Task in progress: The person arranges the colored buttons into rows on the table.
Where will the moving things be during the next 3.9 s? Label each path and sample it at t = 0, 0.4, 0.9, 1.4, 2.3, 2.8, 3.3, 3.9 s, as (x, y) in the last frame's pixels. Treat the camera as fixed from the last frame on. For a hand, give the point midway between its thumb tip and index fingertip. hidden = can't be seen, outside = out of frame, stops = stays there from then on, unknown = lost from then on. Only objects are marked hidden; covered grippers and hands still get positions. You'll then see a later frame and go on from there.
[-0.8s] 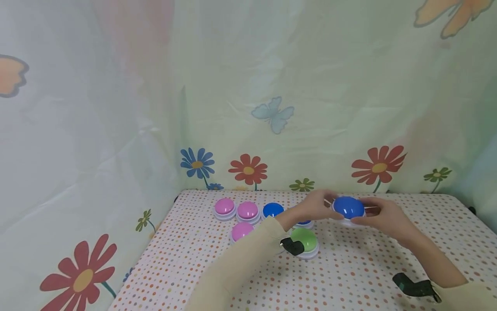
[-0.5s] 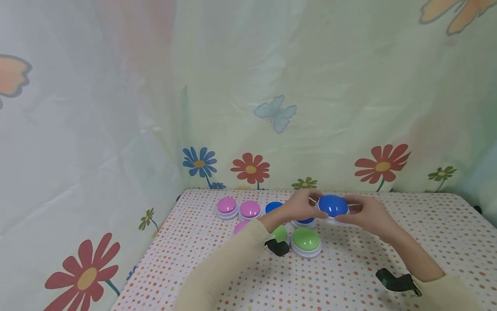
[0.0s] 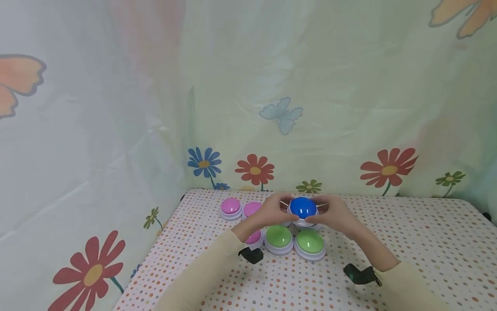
blue dome button with white base: (303, 209) (276, 212) (246, 214) (228, 218) (224, 225) stops
left hand: (308, 209) (281, 211) (250, 214) (233, 217) (229, 224) stops
right hand: (318, 209) (290, 211) (258, 213) (242, 216) (237, 222) stops

